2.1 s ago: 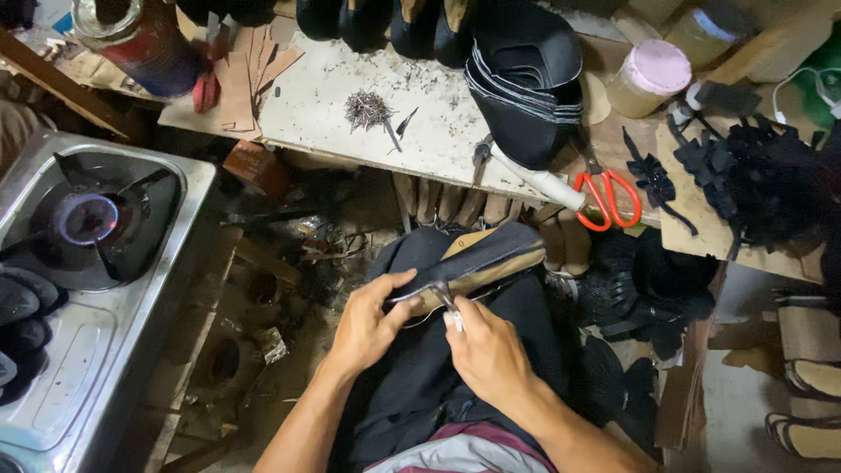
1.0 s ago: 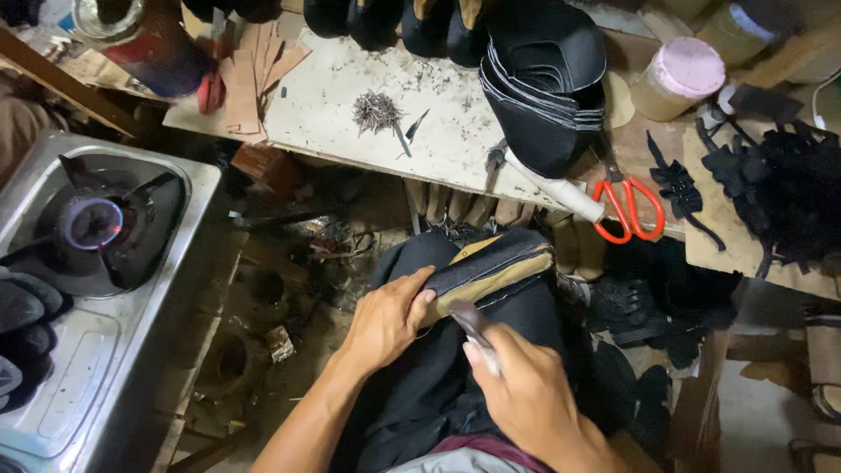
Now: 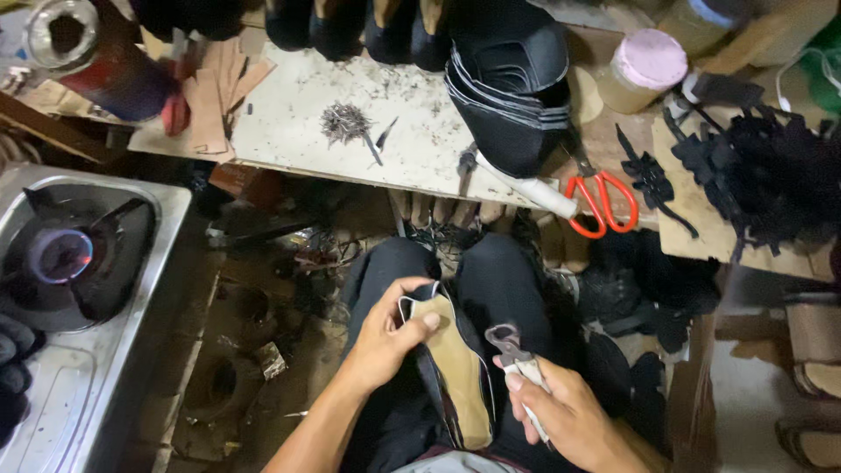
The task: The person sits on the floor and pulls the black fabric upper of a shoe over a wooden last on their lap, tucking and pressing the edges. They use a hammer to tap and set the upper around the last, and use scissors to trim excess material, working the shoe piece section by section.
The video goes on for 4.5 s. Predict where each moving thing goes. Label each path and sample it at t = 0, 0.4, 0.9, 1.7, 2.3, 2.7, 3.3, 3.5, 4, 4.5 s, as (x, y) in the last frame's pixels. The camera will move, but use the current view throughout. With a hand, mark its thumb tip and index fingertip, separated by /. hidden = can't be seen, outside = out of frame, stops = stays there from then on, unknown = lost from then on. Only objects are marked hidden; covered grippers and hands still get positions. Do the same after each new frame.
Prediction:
black shoe upper on wooden last: (449, 365) (499, 369) (507, 371) (506, 358) (504, 362) (507, 365) (506, 368) (508, 371) (501, 370) (499, 371)
lasting pincers with white-wrapped handles: (520, 368) (540, 346) (524, 334) (559, 341) (553, 343) (540, 338) (543, 337) (555, 342) (543, 344) (537, 344)
left hand: (438, 327)/(434, 288) (510, 355)/(503, 294) (520, 353)/(515, 284) (519, 339)/(511, 288) (516, 326)/(514, 286) (519, 325)/(521, 287) (520, 322)/(523, 288) (521, 328)/(521, 296) (517, 321)/(518, 297) (517, 318)/(524, 301)
right hand: (518, 377)/(498, 363) (549, 365)/(533, 348) (580, 368)/(541, 309) (578, 372)/(547, 335) (562, 370)/(545, 326) (583, 373)/(552, 311) (582, 367)/(556, 312) (573, 369)/(549, 312) (561, 369)/(551, 312) (550, 374)/(547, 313)

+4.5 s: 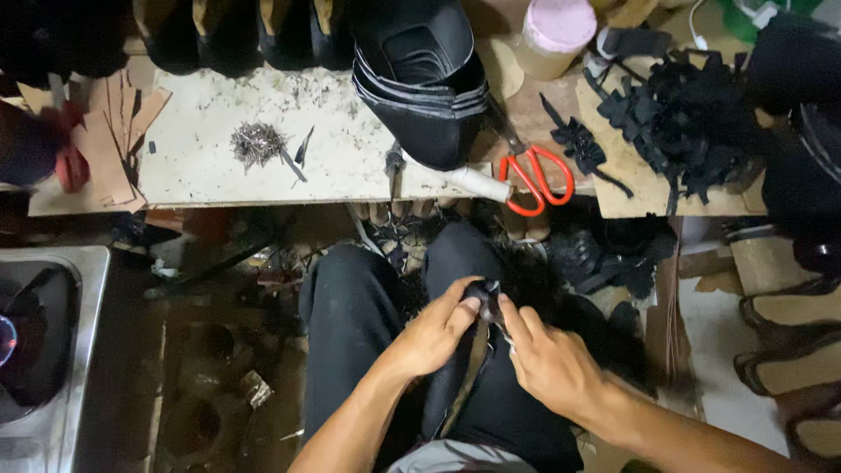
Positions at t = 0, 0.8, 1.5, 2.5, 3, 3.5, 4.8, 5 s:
black shoe upper on wooden last: (463, 357) (475, 362) (469, 360) (463, 368) (464, 367) (477, 371) stops
lasting pincers with white-wrapped handles: (497, 322) (533, 334) (510, 329) (487, 297) (493, 293) (531, 347) (500, 336) (510, 340)
left hand: (471, 302)/(478, 283) (485, 321)/(482, 282) (474, 313)/(484, 285) (461, 324)/(465, 311) (465, 322)/(477, 290) (486, 328)/(495, 293) (476, 316)/(488, 299) (482, 319)/(486, 299)
right hand: (514, 349)/(501, 290) (527, 344)/(533, 345) (524, 351)/(510, 302) (486, 313)/(480, 277) (489, 309)/(495, 284) (541, 368)/(530, 352) (515, 362)/(512, 311) (526, 369)/(514, 314)

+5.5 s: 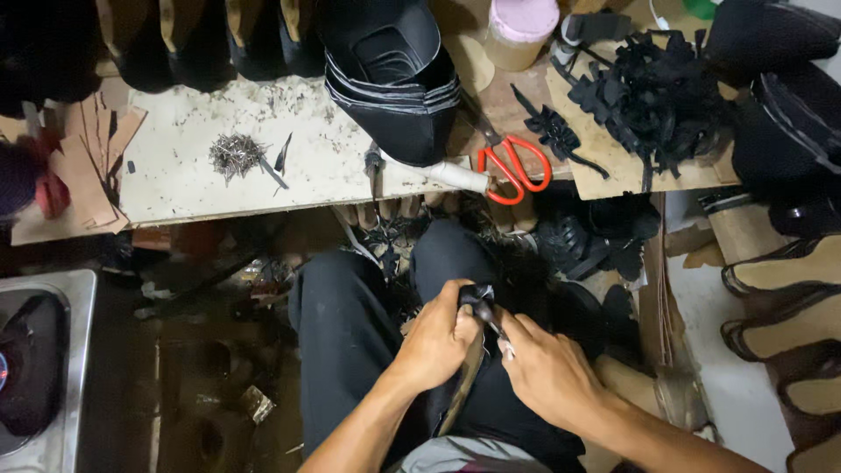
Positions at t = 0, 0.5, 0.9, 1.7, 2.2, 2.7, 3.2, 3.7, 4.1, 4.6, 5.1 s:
black shoe upper on wooden last: (461, 360) (457, 360) (467, 368) (437, 367) (416, 355) (424, 340) stops
lasting pincers with white-wrapped handles: (495, 328) (492, 331) (503, 335) (456, 338) (470, 400) stops
hammer with white-wrapped handle: (434, 172) (434, 172) (434, 172) (434, 172) (434, 172) (403, 148) (570, 239) (507, 319) (465, 282) (441, 301) (447, 300)
left hand: (467, 313)/(468, 285) (463, 314)/(472, 293) (471, 323)/(471, 295) (426, 323)/(438, 300) (390, 303)/(414, 290) (402, 276)/(419, 273) (382, 254)/(424, 263) (377, 254)/(426, 260) (395, 276)/(416, 259) (369, 260)/(422, 259) (369, 252)/(425, 262)
right hand: (506, 354)/(502, 317) (501, 357)/(500, 310) (515, 363)/(505, 325) (470, 361)/(470, 317) (454, 366)/(456, 326) (415, 170)/(414, 142) (494, 255)/(493, 239) (460, 312)/(465, 305) (456, 305)/(464, 272) (446, 321)/(439, 288) (460, 325)/(456, 295)

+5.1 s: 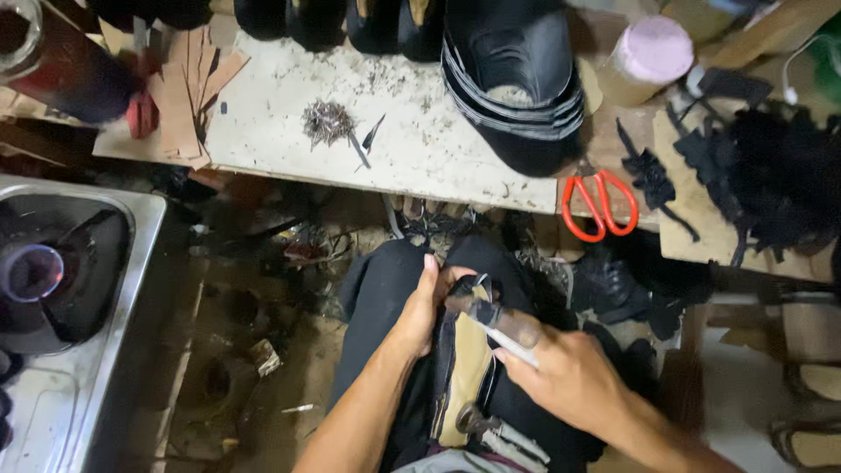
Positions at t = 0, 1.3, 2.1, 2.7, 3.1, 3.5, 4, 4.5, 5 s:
black shoe upper on wooden last: (467, 361) (464, 357) (462, 356) (459, 358) (444, 360) (454, 359) (486, 384) (471, 376) (446, 348)
lasting pincers with white-wrapped handles: (497, 434) (497, 434) (497, 434) (497, 434) (497, 434) (486, 443) (537, 406) (525, 390) (453, 213)
hammer with white-wrapped handle: (502, 334) (634, 407) (564, 357) (509, 228) (485, 182) stops
left hand: (429, 261)/(480, 284) (423, 257)/(481, 276) (428, 258)/(479, 275) (467, 296)/(461, 279) (438, 297)/(442, 284) (455, 324)/(458, 290) (497, 386)/(489, 311) (478, 369)/(481, 305) (446, 326)/(444, 283)
right hand: (507, 361)/(508, 329) (533, 394)/(531, 367) (522, 354)/(531, 346) (503, 254)/(519, 218) (489, 243)/(492, 215) (492, 447)/(483, 428) (537, 431)/(518, 424) (520, 402)/(516, 395) (467, 230)/(468, 228)

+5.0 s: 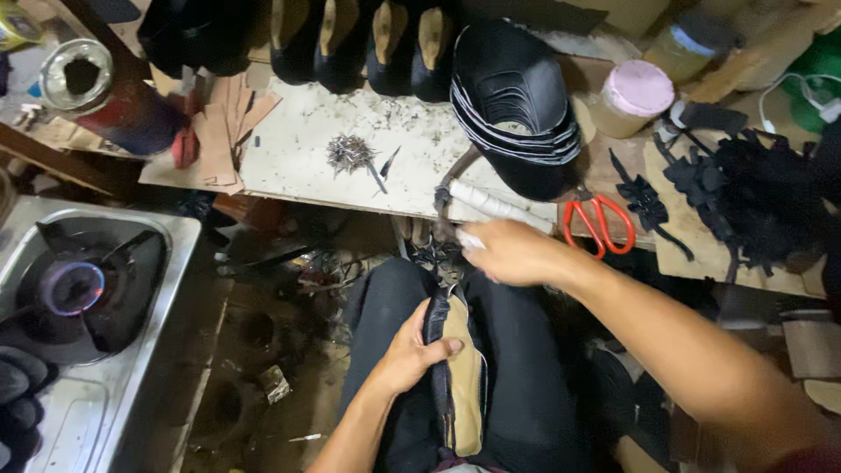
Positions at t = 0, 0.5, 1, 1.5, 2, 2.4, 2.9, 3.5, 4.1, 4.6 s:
black shoe upper on wooden last: (457, 368) (457, 372) (498, 379) (487, 376) (445, 312) (451, 330) (455, 341) (458, 339) (459, 343) (453, 345)
lasting pincers with white-wrapped handles: (463, 238) (484, 309) (555, 377) (528, 375) (484, 330) (474, 356) (500, 363) (482, 361) (477, 366) (468, 379)
left hand: (458, 346)/(455, 305) (458, 344)/(447, 302) (508, 389)/(488, 330) (498, 388)/(477, 330) (427, 319)/(436, 275) (438, 332)/(447, 295) (462, 365)/(457, 303) (444, 347)/(445, 305) (439, 351)/(440, 313) (435, 360)/(434, 324)
right hand: (476, 254)/(477, 252) (496, 321)/(490, 324) (562, 396)/(557, 395) (534, 390)/(518, 349) (510, 352)/(485, 296) (493, 379)/(480, 325) (542, 387)/(499, 328) (518, 385)/(488, 327) (493, 390)/(479, 331) (485, 404)/(469, 342)

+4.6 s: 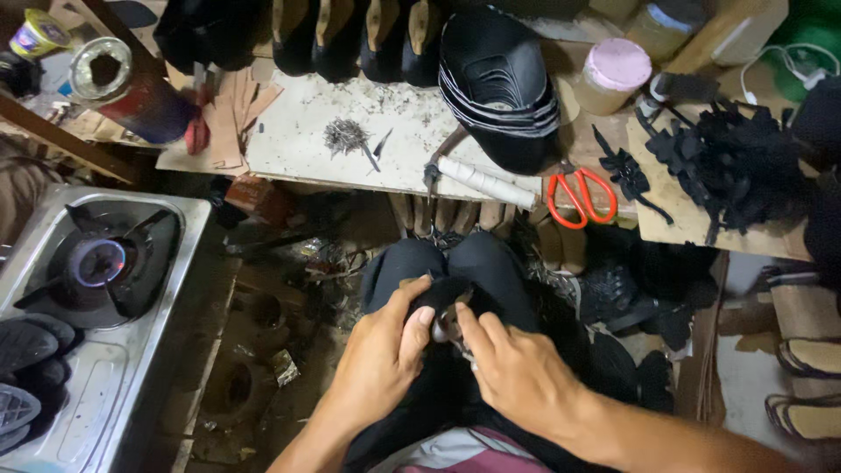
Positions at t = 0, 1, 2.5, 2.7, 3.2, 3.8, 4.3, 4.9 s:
black shoe upper on wooden last: (443, 305) (434, 314) (426, 318) (426, 313) (413, 312) (447, 338) (454, 337) (455, 346)
lasting pincers with white-wrapped handles: (459, 339) (457, 376) (447, 384) (444, 373) (443, 367) (484, 418) stops
hammer with white-wrapped handle: (480, 181) (480, 181) (480, 181) (480, 181) (480, 181) (459, 172) (637, 318) (501, 319)
left hand: (424, 317)/(426, 287) (421, 350)/(421, 309) (413, 362)/(407, 334) (407, 346)/(400, 323) (376, 324)/(382, 308) (436, 257)/(439, 263) (460, 256)/(467, 263) (459, 262)/(466, 268)
right hand: (475, 363)/(459, 305) (457, 397)/(450, 361) (445, 397)/(459, 399) (449, 391)/(455, 385) (441, 384)/(459, 384) (462, 194)/(465, 167) (594, 314)/(629, 285) (504, 346)/(506, 332)

